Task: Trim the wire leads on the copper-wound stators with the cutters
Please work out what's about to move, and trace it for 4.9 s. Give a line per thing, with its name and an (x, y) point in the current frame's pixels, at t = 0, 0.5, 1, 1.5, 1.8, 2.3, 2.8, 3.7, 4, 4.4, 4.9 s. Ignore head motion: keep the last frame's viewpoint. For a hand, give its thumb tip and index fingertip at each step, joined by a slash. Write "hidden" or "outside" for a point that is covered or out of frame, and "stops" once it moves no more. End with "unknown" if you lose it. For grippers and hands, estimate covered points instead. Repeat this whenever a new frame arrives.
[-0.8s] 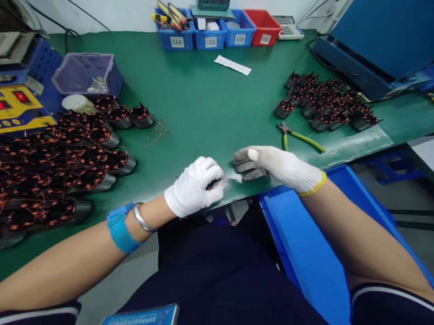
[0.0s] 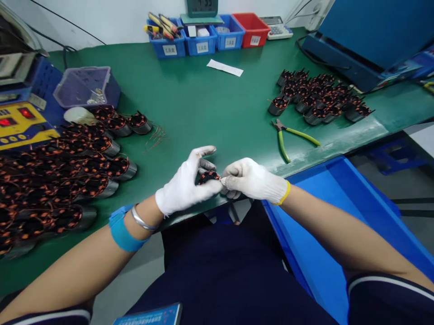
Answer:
green-handled cutters: (288, 135) (288, 135) (288, 135) (288, 135) (288, 135) (288, 135) (272, 137) (218, 183) (214, 171) (243, 141) (243, 141)
copper-wound stator: (208, 179) (223, 187) (217, 186) (214, 195) (213, 190) (196, 171) (188, 165) (189, 164) (176, 157) (173, 176) (274, 121)
copper-wound stator: (125, 168) (125, 168) (125, 168) (125, 168) (125, 168) (125, 168) (125, 168) (125, 168) (125, 168) (129, 161) (135, 153)
left hand: (220, 183)/(213, 150) (222, 208)/(218, 194) (223, 200)/(225, 186) (220, 200)/(223, 179) (224, 197)/(222, 174) (211, 177)/(203, 158) (198, 165)/(199, 167) (199, 163)/(200, 166) (190, 154)/(187, 152) (147, 137)/(147, 139) (142, 146)/(138, 164)
right hand: (221, 184)/(224, 190) (231, 192)/(234, 197) (230, 197)/(235, 205) (229, 193)/(234, 206) (234, 196)/(229, 185) (280, 156)/(302, 130) (279, 145)/(283, 139) (215, 192)/(206, 179) (214, 181)/(210, 168) (179, 182)/(175, 157) (259, 124)/(269, 109)

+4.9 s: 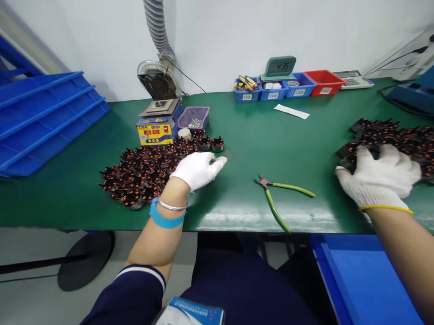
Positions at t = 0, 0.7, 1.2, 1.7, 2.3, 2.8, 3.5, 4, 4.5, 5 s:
copper-wound stator: (349, 163) (360, 162) stops
copper-wound stator: (212, 162) (251, 184) (259, 199) (259, 189) (256, 188) (256, 189) (259, 193) (261, 200) (260, 197) (259, 197)
left hand: (226, 160)/(215, 171) (257, 193)/(257, 162) (259, 202)/(271, 171) (271, 197)/(257, 166) (270, 200)/(256, 158) (268, 205)/(260, 186) (272, 202)/(272, 185) (267, 200)/(268, 200) (269, 199)/(269, 197) (269, 205)/(271, 173)
right hand: (328, 163)/(342, 150) (263, 195)/(265, 184) (273, 192)/(276, 204) (277, 189)/(281, 200) (264, 179)/(259, 165) (272, 204)/(276, 167) (275, 199)/(273, 203) (282, 196)/(283, 200) (268, 198)/(275, 202) (272, 200)/(274, 207)

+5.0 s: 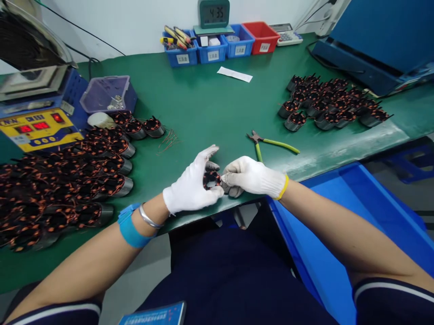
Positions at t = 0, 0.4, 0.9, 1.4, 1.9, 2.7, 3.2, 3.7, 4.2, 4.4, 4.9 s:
green-handled cutters: (265, 144) (265, 144) (265, 144) (265, 144) (265, 144) (265, 144) (254, 145) (238, 190) (235, 190) (234, 186) (220, 169)
copper-wound stator: (212, 180) (221, 187) (218, 192) (219, 182) (217, 189) (199, 172) (196, 168) (196, 167) (196, 167) (196, 167) (193, 175)
left hand: (220, 187)/(217, 151) (227, 186)/(225, 173) (215, 164)/(220, 190) (219, 174)/(232, 178) (221, 196)/(228, 171) (203, 176)/(205, 168) (206, 166)/(205, 170) (207, 164)/(206, 167) (207, 164)/(206, 169) (207, 165)/(206, 169) (159, 136)/(149, 123)
right hand: (223, 181)/(225, 188) (233, 187)/(235, 195) (237, 195)/(242, 203) (232, 192)/(238, 197) (231, 188)/(236, 198) (264, 170)/(277, 140) (259, 153)/(258, 138) (230, 197)/(217, 175) (226, 200)/(214, 178) (225, 198)/(213, 179) (200, 188)/(195, 152)

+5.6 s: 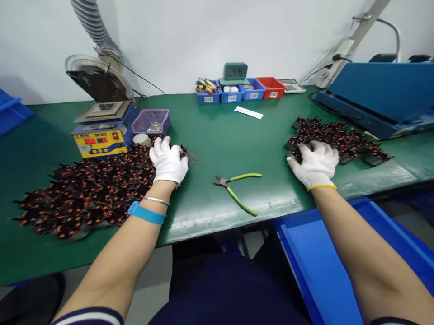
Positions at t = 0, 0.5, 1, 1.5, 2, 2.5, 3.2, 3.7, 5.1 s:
green-handled cutters: (236, 188) (236, 188) (236, 188) (261, 177) (264, 174) stops
copper-wound stator: (181, 153) (200, 154) (196, 155) (227, 196) (225, 195) (222, 191) (221, 189) (221, 191) (225, 193)
left hand: (186, 157)/(182, 153) (206, 165)/(200, 155) (202, 166)/(196, 159) (228, 206)/(225, 192) (227, 204)/(220, 164) (230, 198)/(221, 165) (232, 195)/(213, 161) (226, 201)/(213, 157) (231, 206)/(230, 170)
right hand: (289, 156)/(300, 147) (253, 150)/(265, 140) unknown

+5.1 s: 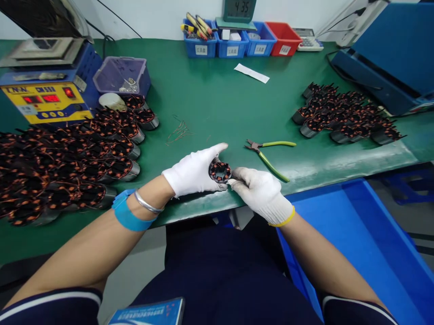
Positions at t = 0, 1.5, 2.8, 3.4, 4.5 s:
copper-wound stator: (220, 172) (225, 178) (238, 197) (237, 210) (211, 166)
left hand: (227, 186)/(227, 145) (231, 180)/(230, 178) (230, 200)/(226, 192) (243, 248)/(221, 230) (222, 175)/(218, 154)
right hand: (232, 181)/(230, 177) (225, 182)/(235, 184) (254, 201)/(255, 212) (251, 206)/(252, 219) (268, 173)/(277, 138)

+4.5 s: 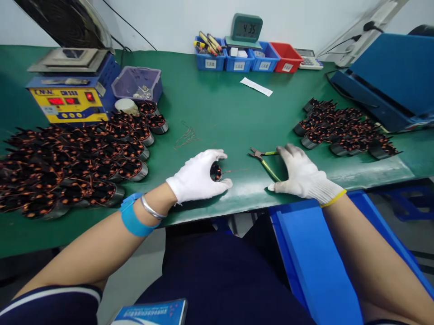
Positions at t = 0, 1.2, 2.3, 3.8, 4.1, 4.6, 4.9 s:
green-handled cutters: (266, 159) (250, 192) hidden (269, 159) stops
copper-wound stator: (216, 171) (211, 165) (299, 135) stops
copper-wound stator: (158, 124) (158, 124) hidden (226, 184) stops
left hand: (227, 180)/(223, 160) (223, 165)/(221, 167) (177, 137)/(168, 123) (235, 202)/(225, 150) (227, 196)/(226, 145) (235, 190)/(224, 147) (229, 193)/(226, 145)
right hand: (270, 181)/(279, 147) (243, 203)/(234, 189) (221, 181)/(225, 157) (247, 186)/(246, 169) (238, 196)/(240, 200) (243, 177)/(246, 187) (238, 170)/(238, 175)

